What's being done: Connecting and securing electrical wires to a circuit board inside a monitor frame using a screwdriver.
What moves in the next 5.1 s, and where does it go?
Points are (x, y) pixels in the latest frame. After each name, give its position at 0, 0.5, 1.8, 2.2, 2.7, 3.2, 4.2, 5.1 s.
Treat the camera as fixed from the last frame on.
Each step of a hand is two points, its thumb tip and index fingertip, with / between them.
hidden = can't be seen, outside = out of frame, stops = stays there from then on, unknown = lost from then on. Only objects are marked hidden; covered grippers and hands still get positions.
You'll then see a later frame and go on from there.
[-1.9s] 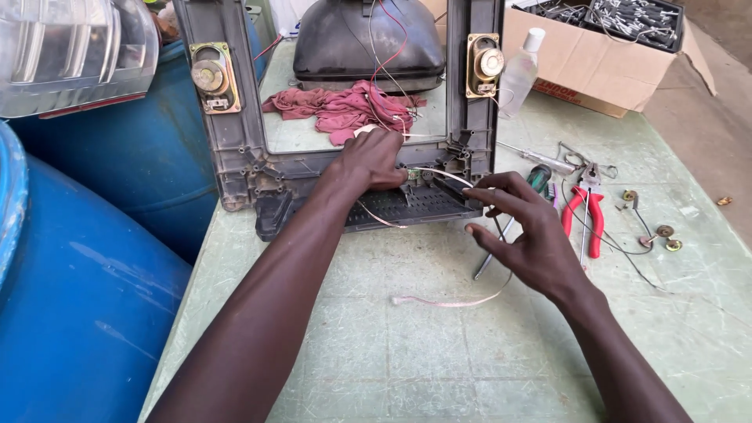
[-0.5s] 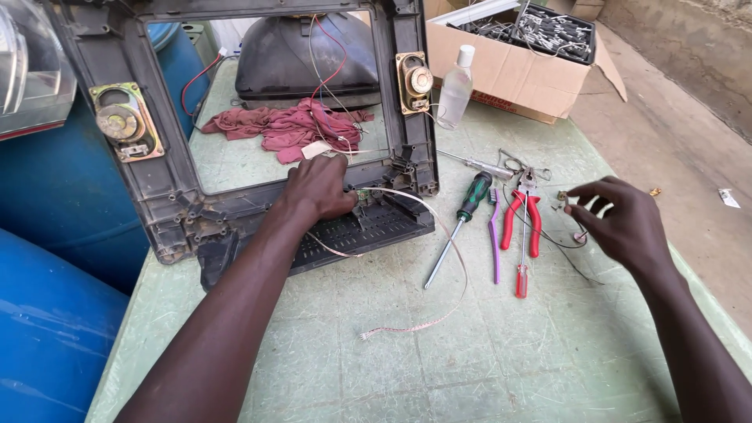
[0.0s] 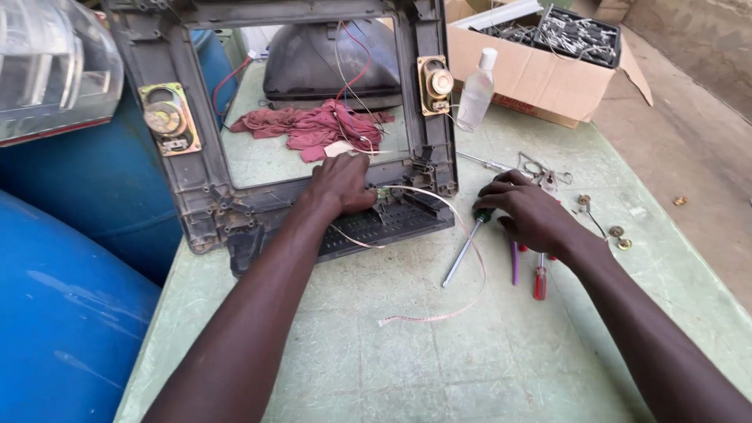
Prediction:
green and black handled screwdriver: (479, 223) (508, 200) (651, 296) (646, 293) (643, 292) (643, 293) (486, 268) (446, 246)
white and pink ribbon cable: (484, 277) (483, 232) (427, 263) (427, 263) (427, 263) (427, 263) (442, 277) (485, 278)
left hand: (371, 194)/(361, 181) (363, 195)/(358, 183) (366, 194)/(360, 180) (367, 194)/(361, 179) (367, 194)/(364, 171) (367, 192)/(361, 179) (368, 190)/(363, 176) (377, 191)/(367, 160)
right hand: (502, 222)/(478, 208) (518, 198)/(500, 188) (654, 311)/(653, 300) (652, 309)/(648, 295) (644, 316)/(653, 292) (646, 319)/(652, 290) (510, 287)/(498, 266) (470, 255)/(466, 254)

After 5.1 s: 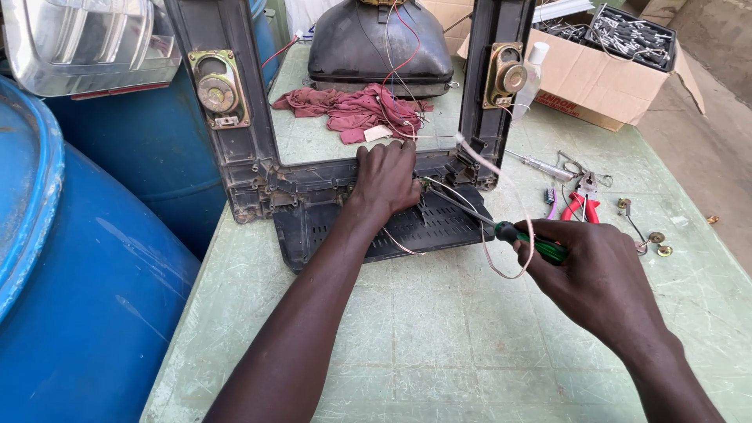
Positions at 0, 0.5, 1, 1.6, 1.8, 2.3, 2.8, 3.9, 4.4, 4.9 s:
green and black handled screwdriver: (505, 231) (504, 231) (503, 229) (501, 233) (499, 240) (495, 237) (495, 244) (474, 265) stops
white and pink ribbon cable: (519, 274) (525, 272) (523, 272) (515, 276) (505, 285) (490, 288) (480, 307) (472, 310) (473, 315) (464, 327)
right hand: (519, 246)/(513, 246) (526, 250)/(509, 235) (524, 247)/(508, 236) (513, 249)/(514, 246) (499, 255)/(502, 244) (512, 265)/(514, 247) (520, 259)/(517, 260) (505, 282)/(495, 322) (480, 278)/(486, 279) (475, 304)/(507, 285)

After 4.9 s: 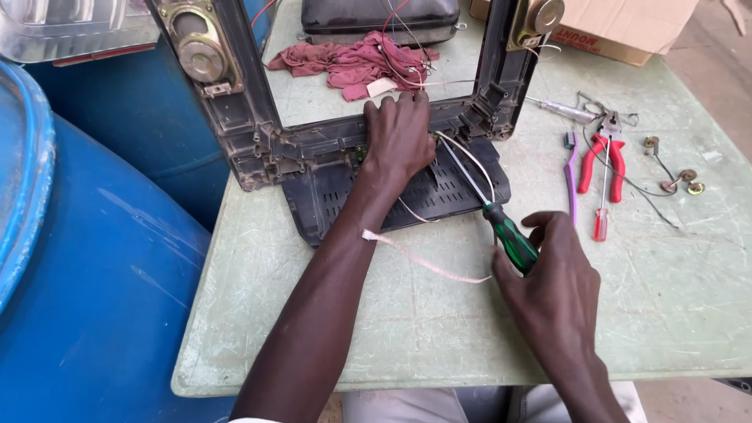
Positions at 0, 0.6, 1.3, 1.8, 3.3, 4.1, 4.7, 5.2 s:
right hand: (497, 252)/(529, 230) (524, 226)/(517, 235) (520, 245)/(539, 218) (501, 253)/(522, 230) (533, 218)/(496, 248) (509, 228)/(516, 278) (486, 247)/(507, 228) (491, 240)/(486, 235)

